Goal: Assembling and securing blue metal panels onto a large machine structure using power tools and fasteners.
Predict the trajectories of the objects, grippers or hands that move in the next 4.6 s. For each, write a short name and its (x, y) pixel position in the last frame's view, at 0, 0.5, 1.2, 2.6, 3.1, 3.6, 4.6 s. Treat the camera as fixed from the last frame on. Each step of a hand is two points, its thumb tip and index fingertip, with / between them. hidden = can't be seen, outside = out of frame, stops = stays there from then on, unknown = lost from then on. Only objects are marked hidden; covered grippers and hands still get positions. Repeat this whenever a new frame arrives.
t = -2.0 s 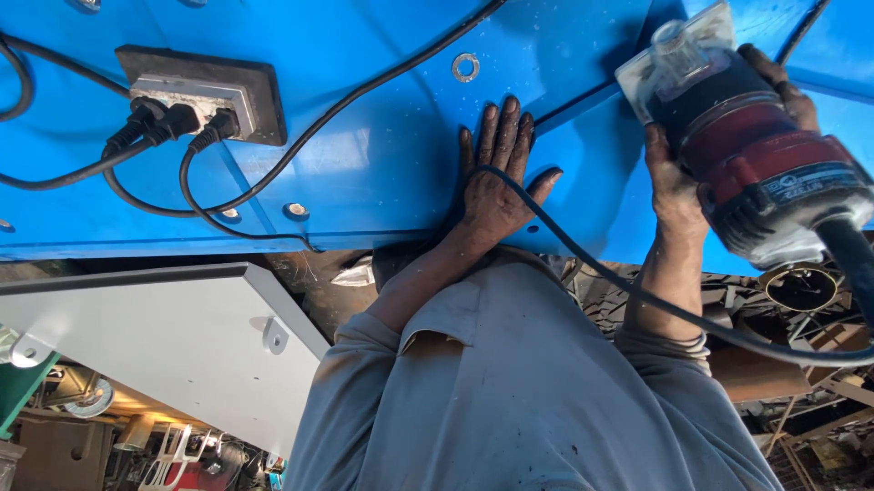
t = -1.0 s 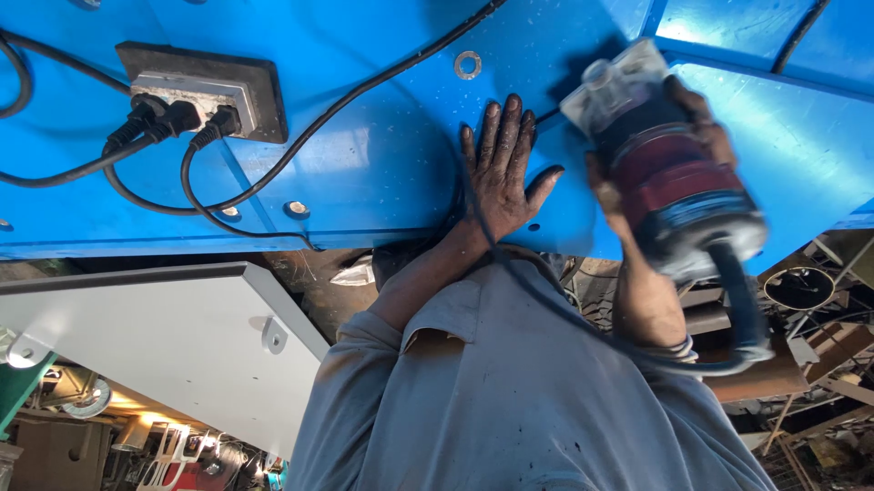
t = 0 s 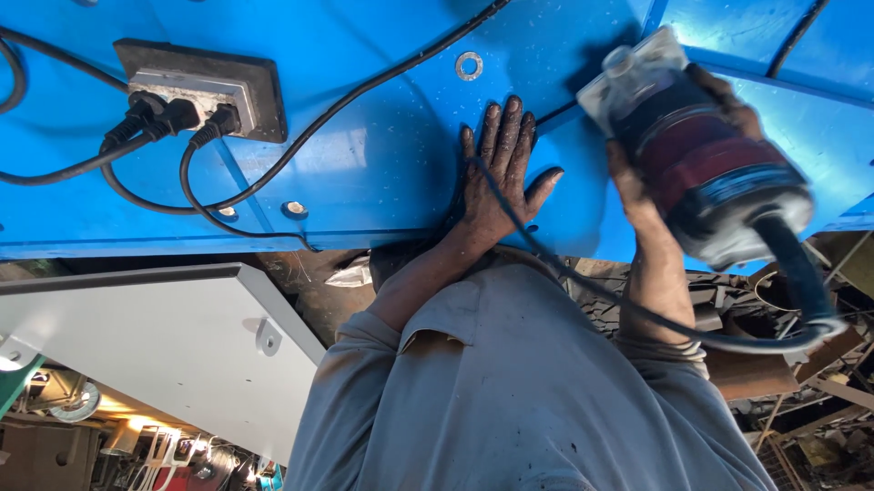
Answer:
red and black trim router: (694, 153) (736, 140) (692, 153) (764, 119) (760, 121) (756, 119) (688, 158)
blue panel with four holes and a cut corner: (710, 170) (712, 173) (716, 172) (687, 171) (686, 170) (685, 167) (709, 161)
right hand: (608, 155)/(715, 102) (657, 145)/(687, 117) (610, 152)/(712, 100) (677, 131)/(773, 93) (670, 134)/(755, 99) (669, 135)/(742, 96) (599, 166)/(705, 100)

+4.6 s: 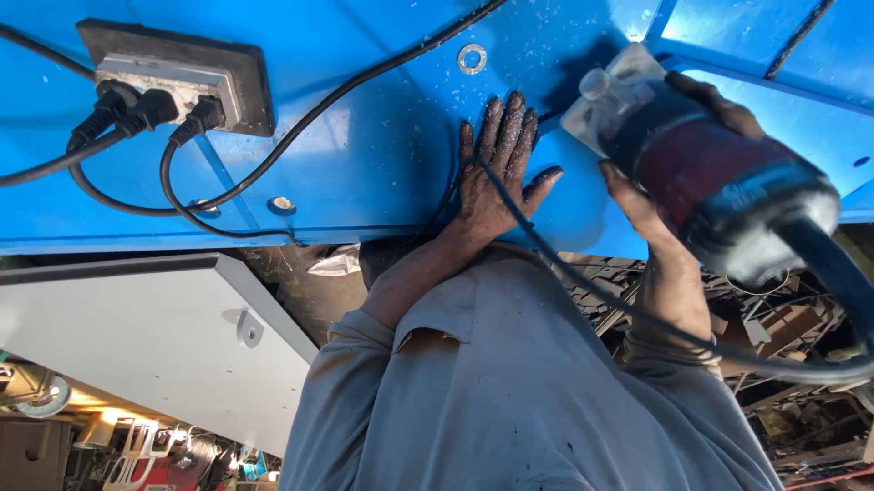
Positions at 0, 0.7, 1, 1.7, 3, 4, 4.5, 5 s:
red and black trim router: (696, 164) (814, 134) (805, 162) (859, 320) outside (771, 238) (672, 201) (682, 143)
blue panel with four holes and a cut corner: (710, 164) (693, 167) (687, 169) (732, 214) outside stops
left hand: (556, 174)/(532, 116) (554, 173)/(530, 115) (555, 172)/(536, 114) (600, 114)/(612, 82) (559, 342)/(526, 321) (735, 323)/(727, 208) (638, 271)/(655, 182) (674, 206)/(653, 81)
right hand: (604, 168)/(718, 106) (743, 146)/(867, 112) (709, 161)/(847, 116) (740, 274)/outside outside (834, 302)/outside (727, 270)/(775, 228) (633, 294)/(711, 243)

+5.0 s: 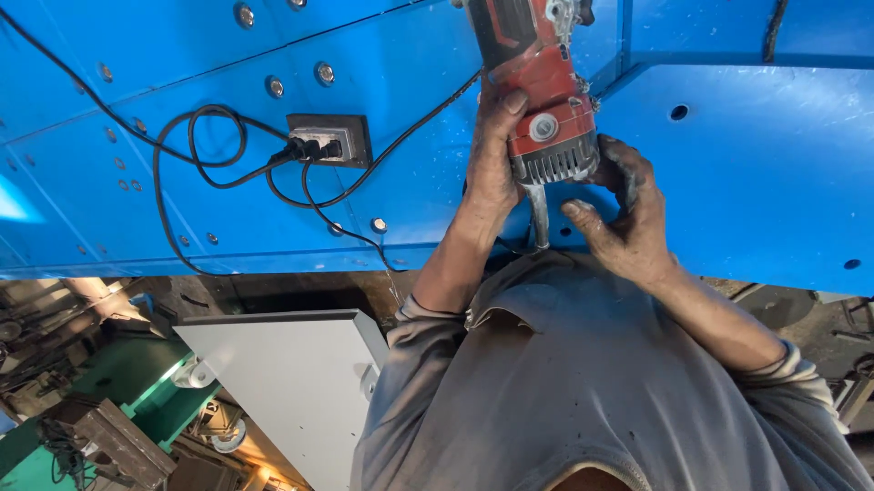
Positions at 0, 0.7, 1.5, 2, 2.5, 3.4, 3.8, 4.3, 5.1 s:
red and black trim router: (535, 75) (534, 81) (494, 201) (543, 274) (815, 274) outside outside outside outside
blue panel with four holes and a cut corner: (744, 175) (744, 175) (738, 150) (747, 187) outside outside outside outside outside
left hand: (519, 104)/(522, 50) (517, 123)/(534, 77) (495, 247)/(484, 178) (555, 310)/(542, 252) (820, 329)/(804, 248) outside outside outside outside
right hand: (566, 211)/(605, 151) (577, 201)/(596, 162) (788, 238)/(825, 278) (873, 256)/(851, 251) outside outside outside outside unknown

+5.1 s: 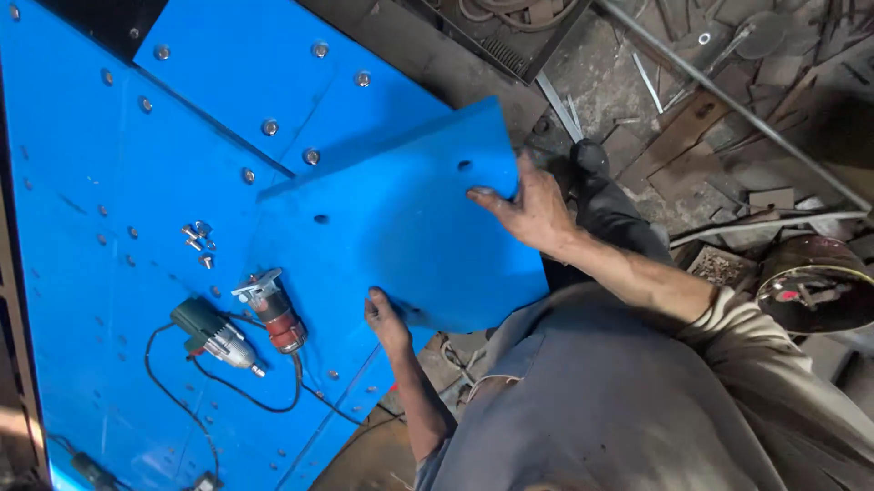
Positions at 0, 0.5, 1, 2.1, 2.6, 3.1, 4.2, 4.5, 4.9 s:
blue panel with four holes and a cut corner: (417, 218) (513, 100) (462, 95) (428, 171) (427, 215) (282, 70) (30, 57) outside outside
left hand: (372, 289)/(378, 282) (440, 219)/(428, 223) (436, 222)/(421, 237) (446, 273)/(439, 278) (467, 295)/(445, 295) (333, 211)/(349, 198) (108, 156)/(124, 142) (93, 72)/(121, 74) outside/(133, 11)
right hand: (474, 195)/(495, 158) (594, 64)/(612, 22) (501, 27)/outside (464, 65)/(434, 25) (511, 64)/(480, 31) outside outside outside outside

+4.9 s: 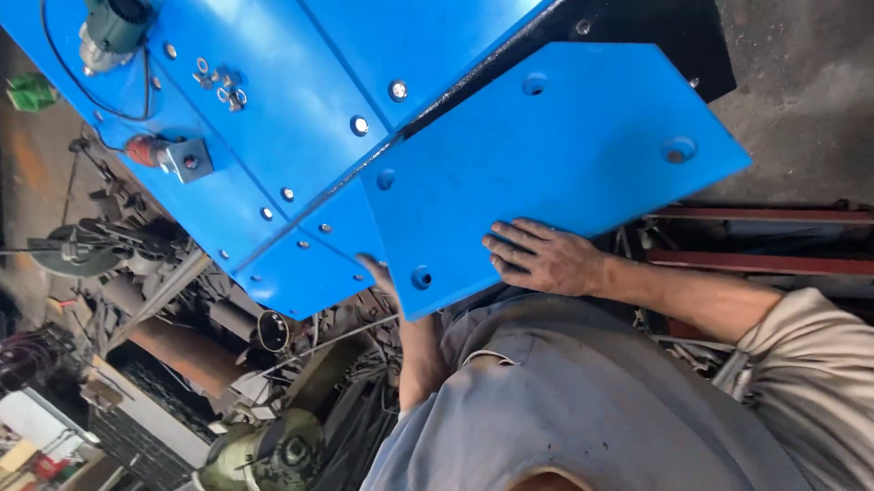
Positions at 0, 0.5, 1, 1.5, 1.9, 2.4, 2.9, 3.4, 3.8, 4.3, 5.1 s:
blue panel with four holes and a cut corner: (546, 164) (554, 180) (566, 178) (579, 122) (583, 99) (592, 93) (590, 103) (589, 100) (597, 95) (585, 92) (599, 82)
left hand: (371, 251)/(397, 220) (418, 255)/(429, 238) (433, 247)/(444, 233) (478, 200)/(464, 204) (505, 150)/(452, 118) (479, 99)/(423, 68) (480, 101)/(426, 64) (480, 101)/(428, 60) (481, 101)/(430, 62) (449, 174)/(408, 188) (464, 221)/(454, 238)
right hand: (513, 274)/(500, 260) (548, 275)/(528, 238) (740, 157)/(776, 162) (753, 85)/(777, 91) (737, 72)/(758, 81) (723, 80)/(751, 85) (727, 79)/(746, 80) (724, 78)/(751, 79) (736, 76)/(752, 84) (725, 73)/(753, 66) (710, 60)/(775, 2)

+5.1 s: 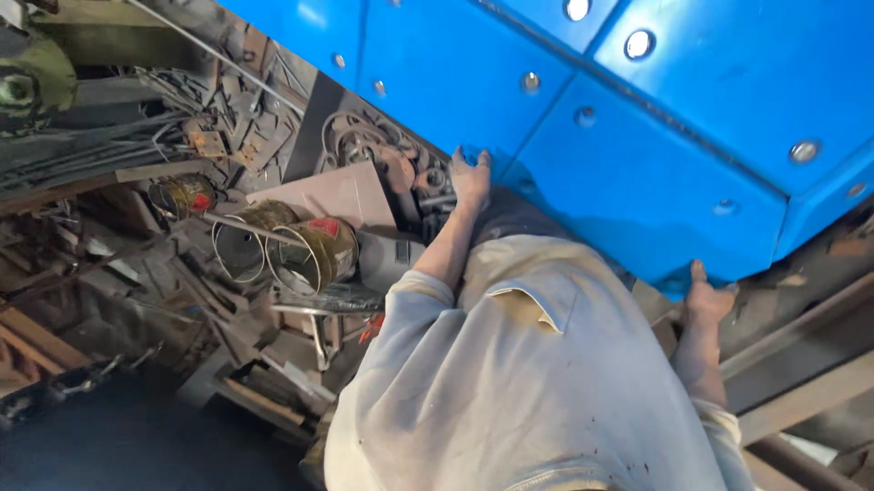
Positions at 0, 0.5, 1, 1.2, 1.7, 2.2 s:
silver bolt: hidden hidden hidden outside (639, 153) (643, 208)
left hand: (485, 151)/(457, 146) outside unknown
right hand: (692, 260)/(734, 272) (692, 255)/(734, 260) (675, 266)/(695, 263) (692, 212)/(710, 203) (633, 167)/(649, 146) (640, 218)/(650, 202)

